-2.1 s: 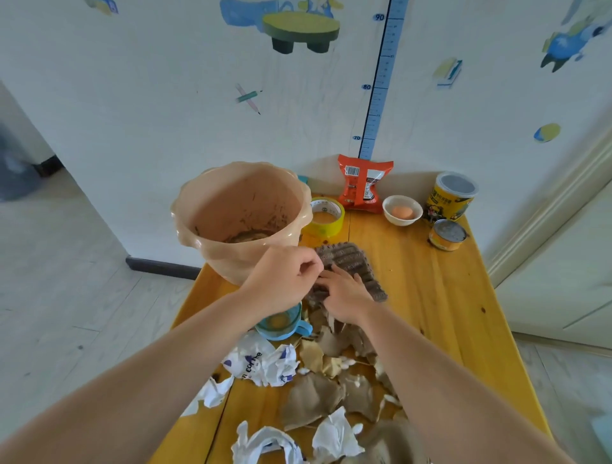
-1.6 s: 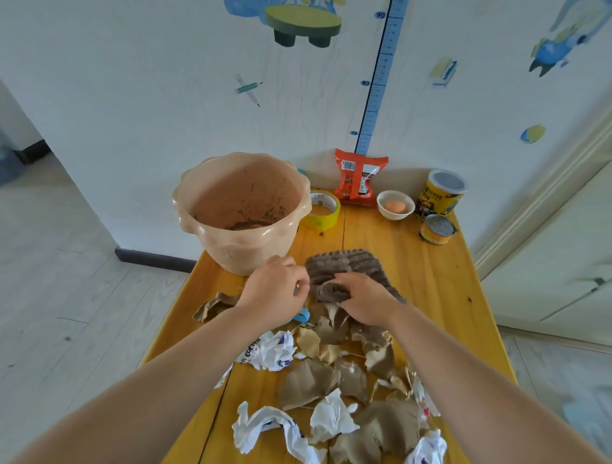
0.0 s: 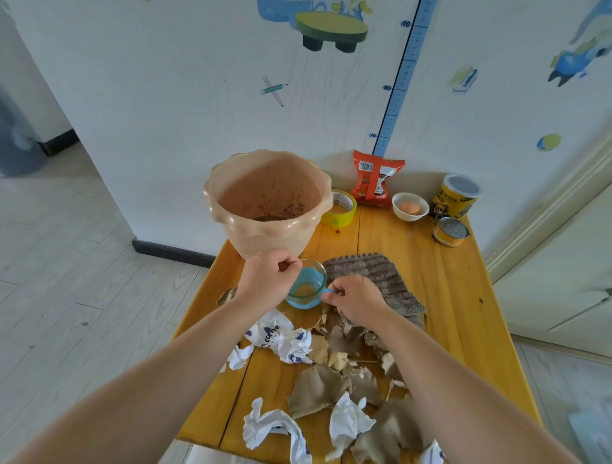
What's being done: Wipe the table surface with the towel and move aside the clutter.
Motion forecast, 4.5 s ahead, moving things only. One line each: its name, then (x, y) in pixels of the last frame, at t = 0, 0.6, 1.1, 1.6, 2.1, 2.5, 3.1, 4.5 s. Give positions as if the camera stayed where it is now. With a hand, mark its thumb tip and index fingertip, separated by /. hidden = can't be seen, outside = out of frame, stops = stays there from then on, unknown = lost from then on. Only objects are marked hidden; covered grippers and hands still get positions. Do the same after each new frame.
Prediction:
gray-brown ribbed towel: (377, 287) (377, 287) (377, 287) (377, 287) (377, 287) (366, 284) (446, 286) (355, 265)
blue glass cup with handle: (306, 284) (385, 217) (380, 209) stops
left hand: (299, 259)/(301, 269) (339, 252)/(342, 260) (348, 248)/(353, 256) (350, 249)/(355, 257) (356, 250)/(362, 257) (342, 251)/(346, 257) (356, 260)/(362, 268) (298, 196)/(306, 200)
right hand: (322, 293)/(337, 306) (399, 233)/(398, 248) (392, 222)/(389, 232) (390, 221)/(386, 230) (375, 241)/(371, 232) (367, 322)/(345, 291) (458, 278)/(448, 264) (363, 273)/(343, 262)

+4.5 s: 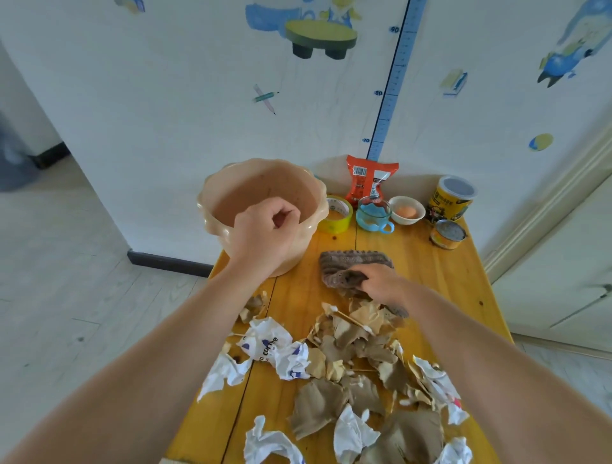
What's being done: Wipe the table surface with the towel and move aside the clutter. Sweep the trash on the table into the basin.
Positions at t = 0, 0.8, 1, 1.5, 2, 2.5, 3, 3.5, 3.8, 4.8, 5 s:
peach scalloped plastic basin: (262, 206) (258, 214) (229, 193) (129, 245) (108, 332) (159, 331) (157, 343) (152, 352) (146, 367) (152, 352) (155, 349)
gray-brown ribbed towel: (354, 273) (370, 264) (372, 262) (332, 264) (270, 275) (249, 286) (203, 270) (213, 317) (204, 329) (360, 261) (398, 279)
white wrapper with dark lettering: (265, 339) (265, 339) (265, 339) (265, 339) (265, 339) (235, 348) (190, 332) (185, 335) (166, 330) hidden hidden
crumpled white paper scrap: (223, 373) (223, 373) (223, 373) (223, 373) (223, 373) (223, 373) (223, 373) (223, 373) (186, 369) (165, 365) (167, 361)
crumpled brown paper strip: (253, 306) (253, 306) (253, 306) (253, 306) (253, 306) (211, 308) (182, 303) hidden hidden hidden hidden
left hand: (294, 206)/(301, 211) (222, 220)/(215, 220) (187, 204)/(182, 202) (71, 246)/(49, 254) (82, 315)/(73, 321) (136, 317)/(132, 316) (141, 329)/(135, 327) (139, 338)/(133, 334) (133, 352)/(129, 347) (137, 343)/(131, 341) (140, 338)/(135, 336)
right hand: (362, 280)/(342, 269) (381, 259)/(366, 237) (386, 259)/(370, 234) (347, 265)/(326, 240) (281, 275)/(271, 252) (235, 292)/(234, 268) (201, 277)/(199, 255) (218, 321)/(212, 292) (193, 334)/(186, 307) (366, 267)/(364, 240) (407, 288)/(397, 257)

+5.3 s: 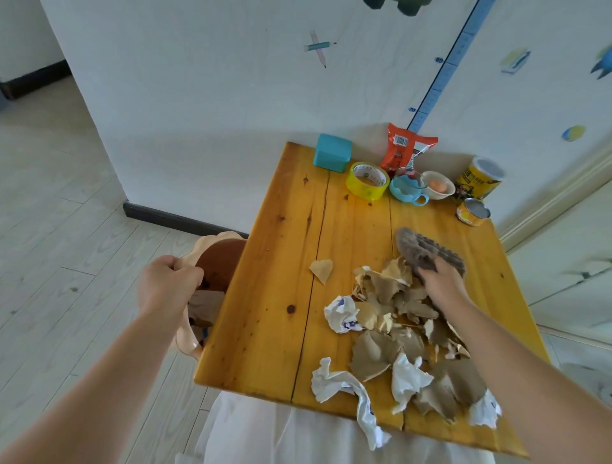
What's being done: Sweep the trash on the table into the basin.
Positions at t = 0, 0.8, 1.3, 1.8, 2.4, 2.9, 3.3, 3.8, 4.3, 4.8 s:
peach scalloped plastic basin: (210, 289) (209, 295) (209, 296) (207, 306) (204, 326) (208, 332) stops
gray-brown ribbed towel: (428, 254) (338, 236) (311, 251) (267, 250) (348, 219) (310, 266) (272, 259) (310, 225) (342, 279) (280, 257)
crumpled white and blue paper ball: (342, 314) (306, 348) (303, 355) (303, 356) (303, 356) (303, 356) (291, 361) stops
crumpled white paper scrap: (206, 306) (206, 312) (208, 310) (206, 312) (197, 330) hidden hidden hidden hidden hidden
crumpled white tissue: (408, 380) (390, 382) (384, 388) stops
torn brown paper piece: (373, 354) (349, 383) (343, 398) stops
heap of brown scraps and cotton swabs: (394, 298) (306, 288) (282, 302) (256, 318) (264, 311) (245, 319) (229, 331) (242, 338) stops
left hand: (198, 276)/(193, 273) (203, 262)/(191, 282) (204, 254)/(196, 280) (204, 260)/(198, 287) (190, 279)/(180, 310) (185, 280)/(183, 309) (186, 278)/(188, 300) stops
right hand: (416, 263)/(418, 248) (324, 244)/(319, 222) (304, 268)/(286, 247) (255, 273)/(235, 254) (357, 217)/(346, 195) (285, 274)/(280, 246) (250, 272)/(240, 244) (316, 224)/(309, 202) (322, 280)/(320, 256) (276, 283)/(245, 268)

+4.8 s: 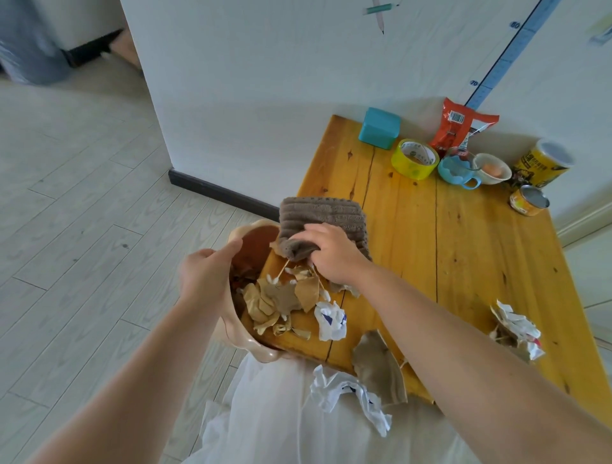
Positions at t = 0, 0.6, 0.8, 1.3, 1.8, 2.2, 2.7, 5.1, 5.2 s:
peach scalloped plastic basin: (251, 287) (250, 293) (248, 298) (252, 306) (246, 306) (251, 308) (257, 311) (245, 308) (246, 308)
gray-brown ribbed towel: (323, 226) (397, 272) (379, 272) (335, 254) (340, 202) (382, 284) (309, 262) (539, 329) (527, 324)
crumpled white and blue paper ball: (331, 320) (331, 320) (331, 320) (300, 313) (269, 292) (269, 292) (241, 293) hidden hidden
crumpled white tissue: (424, 358) (424, 358) (424, 358) (424, 358) (424, 358) (424, 358) (424, 358) (399, 363) (401, 364)
crumpled white paper with blue patch: (531, 390) (531, 390) (531, 390) (531, 390) (531, 390) (531, 390) (531, 390) (488, 371) (464, 353)
torn brown paper piece: (379, 366) (379, 366) (379, 366) (370, 318) (348, 330) (348, 331) (268, 291) hidden hidden
large torn brown paper piece: (494, 367) (494, 367) (494, 367) (494, 367) (494, 367) (494, 367) (494, 367) (438, 375) (439, 373)
heap of brown scraps and cotton swabs: (282, 297) (284, 305) (281, 306) (260, 302) (241, 297) (239, 308) hidden hidden hidden
left hand: (238, 236)/(235, 258) (239, 243)/(236, 262) (238, 253)/(234, 274) (233, 263)/(234, 285) (229, 262)/(228, 286) (228, 263)/(228, 288) (229, 265)/(232, 284) (238, 259)/(227, 273) (240, 261)/(232, 278)
right hand: (317, 250)/(288, 233) (399, 255)/(391, 234) (354, 271)/(351, 243) (304, 257)/(301, 224) (346, 202)/(344, 171) (375, 291)/(366, 263) (283, 274)/(279, 241) (512, 330)/(506, 298) (495, 325)/(493, 292)

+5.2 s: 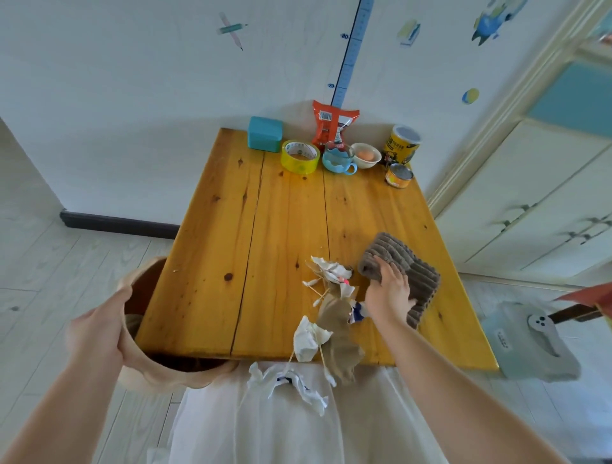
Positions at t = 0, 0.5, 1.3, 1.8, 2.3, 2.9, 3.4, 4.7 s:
gray-brown ribbed towel: (402, 274) (349, 246) (297, 236) (394, 261) (349, 334) (352, 306) (305, 331) (295, 249)
long twisted white paper: (289, 383) (289, 383) (289, 383) (289, 383) (289, 383) (289, 383) (259, 326) (258, 303)
crumpled white tissue: (310, 338) (296, 350) (296, 350) (296, 350) (278, 343) (278, 333) (261, 302) (227, 273)
white wrapper with red mark: (332, 273) (332, 273) (247, 267) (235, 261) (235, 261) (235, 261) (235, 261) (221, 227)
crumpled white paper with blue patch: (358, 312) (320, 297) (320, 297) (320, 297) (301, 286) (288, 263) (288, 263) (260, 240)
large torn brown paper piece: (339, 335) (320, 328) (320, 328) (320, 328) (276, 309) (259, 304) (246, 283) (229, 277)
left hand: (129, 284)/(128, 303) (129, 283)/(128, 302) (118, 288)/(121, 308) (116, 289)/(117, 305) (112, 284)/(112, 306) (111, 287)/(113, 308) (111, 286)/(113, 307) (115, 276)/(121, 296)
right hand: (380, 282)/(375, 255) (360, 238)/(359, 217) (300, 247)/(274, 229) (409, 251)/(397, 226) (328, 301)/(330, 303) (342, 272)/(346, 267) (302, 297)/(319, 277) (290, 223)/(294, 210)

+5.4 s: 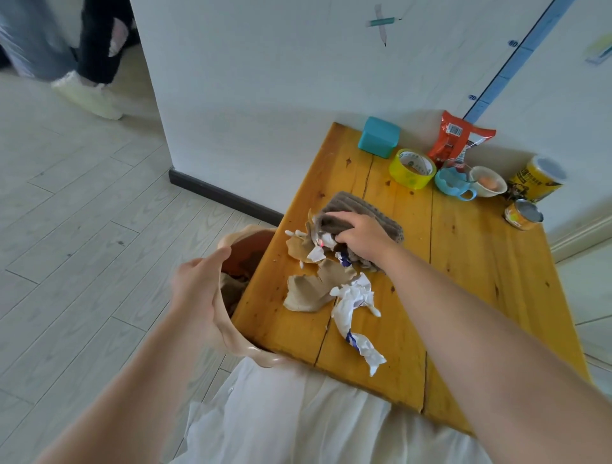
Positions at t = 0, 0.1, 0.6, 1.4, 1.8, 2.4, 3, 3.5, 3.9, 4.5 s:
peach scalloped plastic basin: (241, 298) (242, 298) (249, 302) (248, 300) (247, 306) (243, 315) (243, 320) (239, 324) (219, 318) (213, 341)
gray-brown ribbed towel: (358, 225) (346, 222) (293, 233) (370, 240) (307, 237) (383, 263) (372, 305) (339, 281) (294, 281) (277, 265)
long twisted white paper: (354, 330) (354, 330) (354, 330) (354, 330) (328, 335) (334, 341) (285, 342) (253, 324) (210, 356) (224, 399)
crumpled white tissue: (358, 293) (358, 293) (358, 293) (358, 293) (313, 318) (309, 299) (305, 294) (283, 271) hidden hidden
white wrapper with red mark: (320, 244) (314, 252) (274, 279) (263, 273) (240, 271) (223, 282) hidden hidden hidden hidden
crumpled white paper with blue patch: (343, 257) (340, 262) (324, 262) (297, 264) (269, 279) (271, 269) (271, 269) (258, 264) hidden hidden
large torn brown paper piece: (316, 286) (315, 289) (295, 320) (293, 319) (283, 332) (280, 339) (278, 326) (254, 343) (222, 311) (215, 336)
left hand: (227, 244)/(224, 263) (227, 244)/(225, 264) (230, 245)/(228, 262) (223, 249)/(225, 265) (221, 250)/(220, 269) (215, 266)/(216, 284) (214, 278)/(218, 300) (198, 286)/(201, 309) (177, 278)/(184, 299) (172, 304)/(180, 319)
right hand: (336, 232)/(321, 210) (329, 234)/(305, 216) (288, 250)/(253, 237) (362, 252)/(338, 229) (293, 257)/(267, 237) (388, 264)/(364, 236) (327, 299)/(343, 266) (298, 273)/(313, 243) (249, 278)/(257, 245) (239, 263)/(245, 229)

